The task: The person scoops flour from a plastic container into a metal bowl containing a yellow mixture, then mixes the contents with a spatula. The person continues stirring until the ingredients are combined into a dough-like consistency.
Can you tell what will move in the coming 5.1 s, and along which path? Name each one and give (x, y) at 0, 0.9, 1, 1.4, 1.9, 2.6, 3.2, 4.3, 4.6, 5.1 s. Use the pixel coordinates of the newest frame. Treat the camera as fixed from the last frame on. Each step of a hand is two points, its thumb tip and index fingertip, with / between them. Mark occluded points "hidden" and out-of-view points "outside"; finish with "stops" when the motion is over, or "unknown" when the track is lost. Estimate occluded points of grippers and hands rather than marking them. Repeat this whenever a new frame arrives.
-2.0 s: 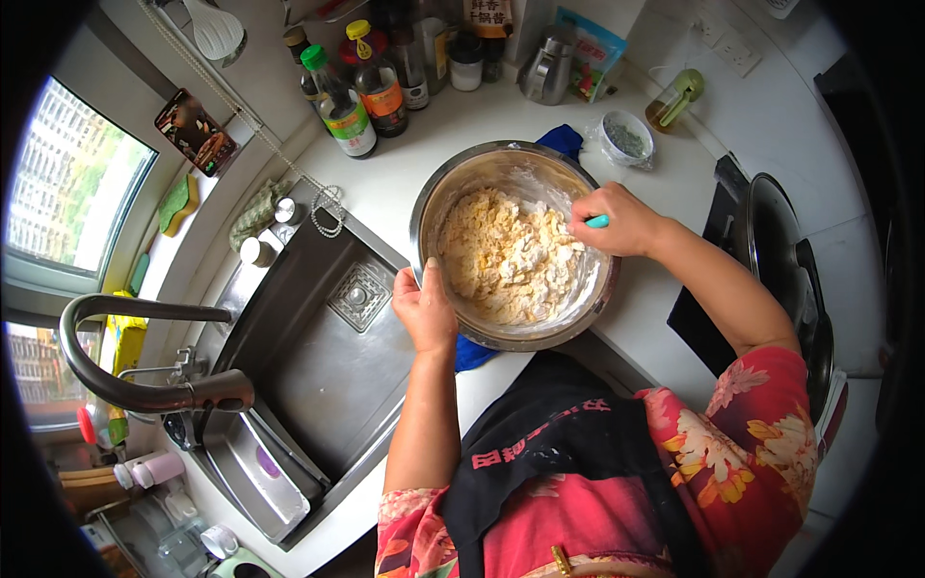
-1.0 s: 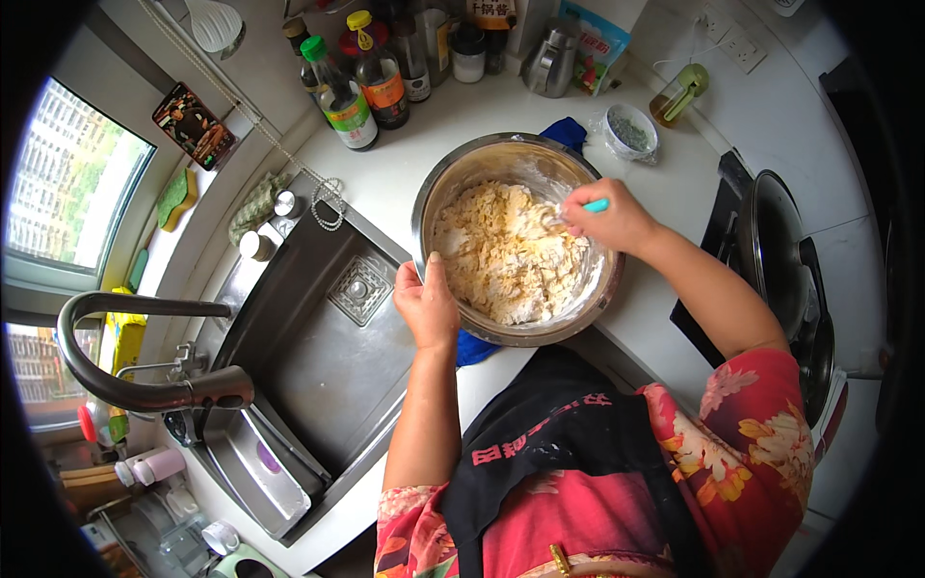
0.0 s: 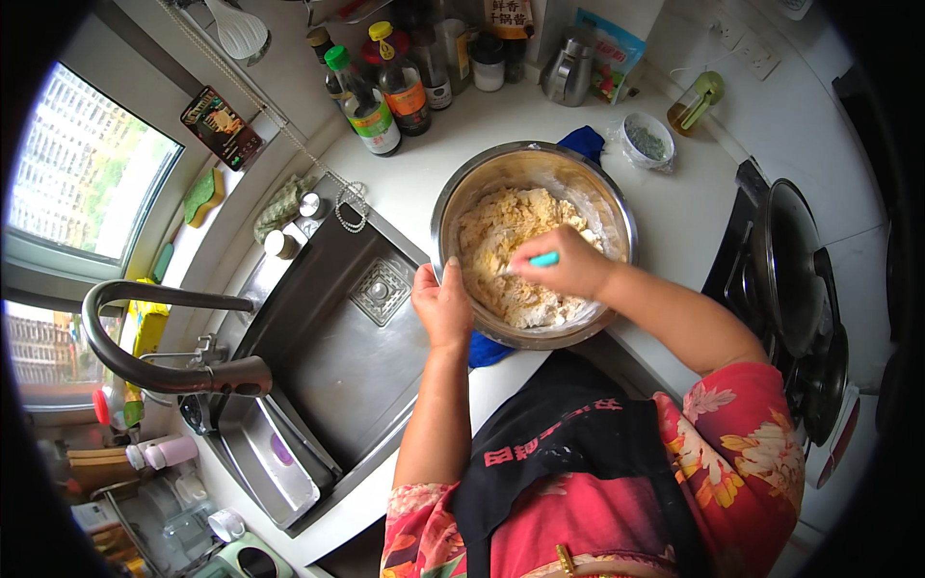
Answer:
teal-handled spatula: (520, 266) (559, 235) (571, 223) (553, 266) (610, 218) (626, 237) (616, 243) (622, 254) (623, 267) (597, 291)
right hand: (523, 267)/(521, 266) (556, 243)/(555, 236) (568, 232)/(569, 227) (551, 273)/(550, 269) (613, 223)/(612, 216) (636, 240)/(642, 238) (624, 237)/(622, 236) (621, 236)/(640, 250) (619, 244)/(633, 264) (593, 268)/(607, 289)

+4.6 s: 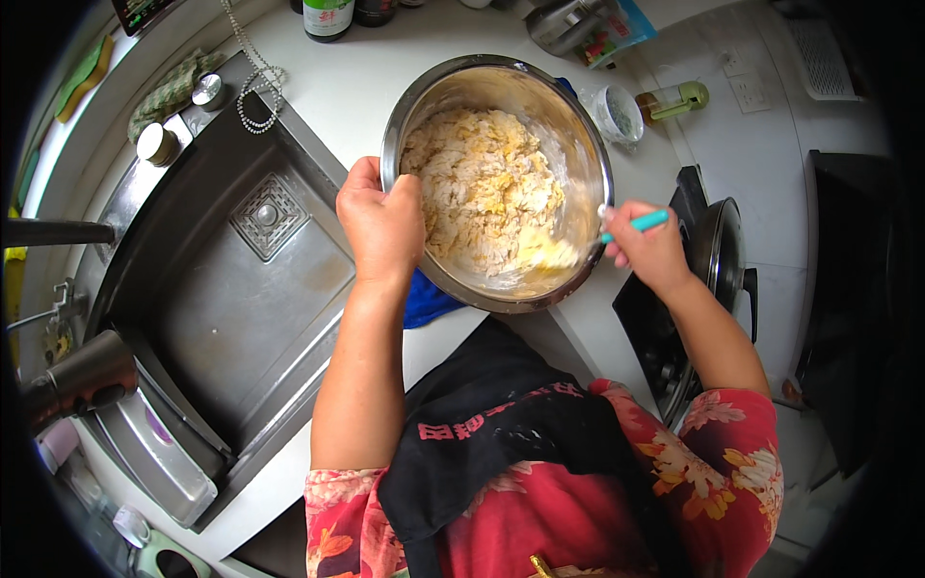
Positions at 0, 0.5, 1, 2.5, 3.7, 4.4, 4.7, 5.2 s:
stainless steel mixing bowl: (497, 184) (501, 183) (504, 195) (497, 197) (503, 208) stops
teal-handled spatula: (601, 240) (574, 261) (571, 284) (609, 234) (565, 311) (555, 291) (554, 308) (548, 305)
left hand: (403, 178)/(403, 176) (407, 191)/(409, 198) (412, 184)/(403, 189) (411, 246)/(410, 244) (403, 184)/(393, 191) (406, 195)/(398, 203) stops
right hand: (604, 215)/(612, 240) (575, 235)/(584, 261) (565, 271)/(584, 287) (613, 234)/(620, 237) (566, 297)/(588, 310) (545, 283)/(573, 297) (549, 293)/(574, 310) (542, 288)/(562, 308)

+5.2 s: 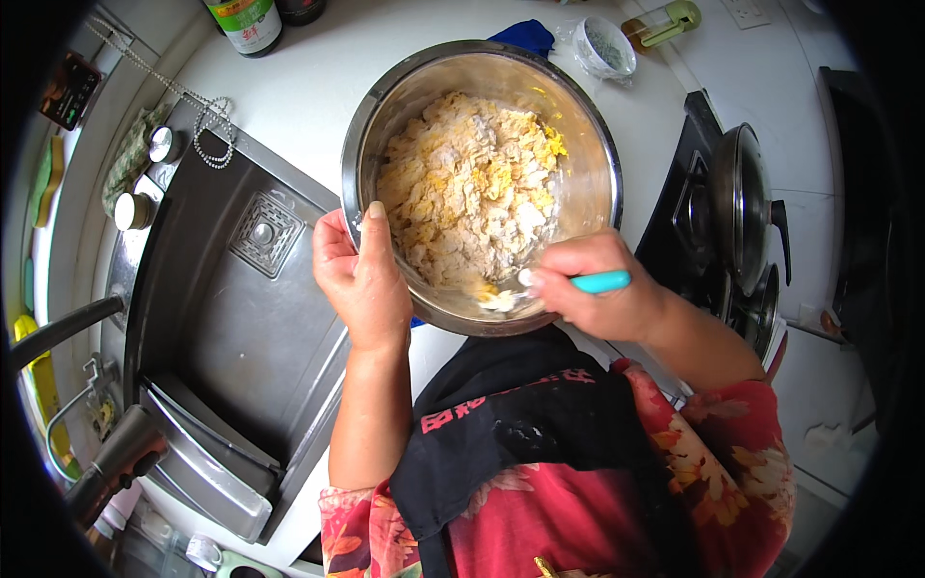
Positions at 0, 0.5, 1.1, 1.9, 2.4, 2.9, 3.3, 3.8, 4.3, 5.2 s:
stainless steel mixing bowl: (481, 188) (481, 187) (488, 186) (492, 188) (493, 194) (492, 195) (486, 192) (493, 202) stops
teal-handled spatula: (549, 290) (572, 292) (582, 261) (598, 253) (585, 272) (497, 272) (603, 246) (578, 278) (569, 272) (513, 304)
left hand: (372, 204)/(367, 214) (371, 206)/(366, 206) (376, 215)/(372, 221) (374, 172)/(370, 178) (380, 211)/(375, 214) (371, 216)/(374, 222) (353, 256)/(378, 266) (358, 203)/(365, 219) (365, 209)/(370, 216) (366, 217)/(373, 230)
right hand: (539, 273)/(566, 291) (567, 278)/(589, 294) (578, 247)/(596, 264) (579, 245)/(598, 255) (573, 242)/(577, 273) (493, 272)/(519, 289) (591, 228)/(597, 247) (556, 272)/(585, 288) (551, 257)/(572, 279) (506, 312)/(527, 310)

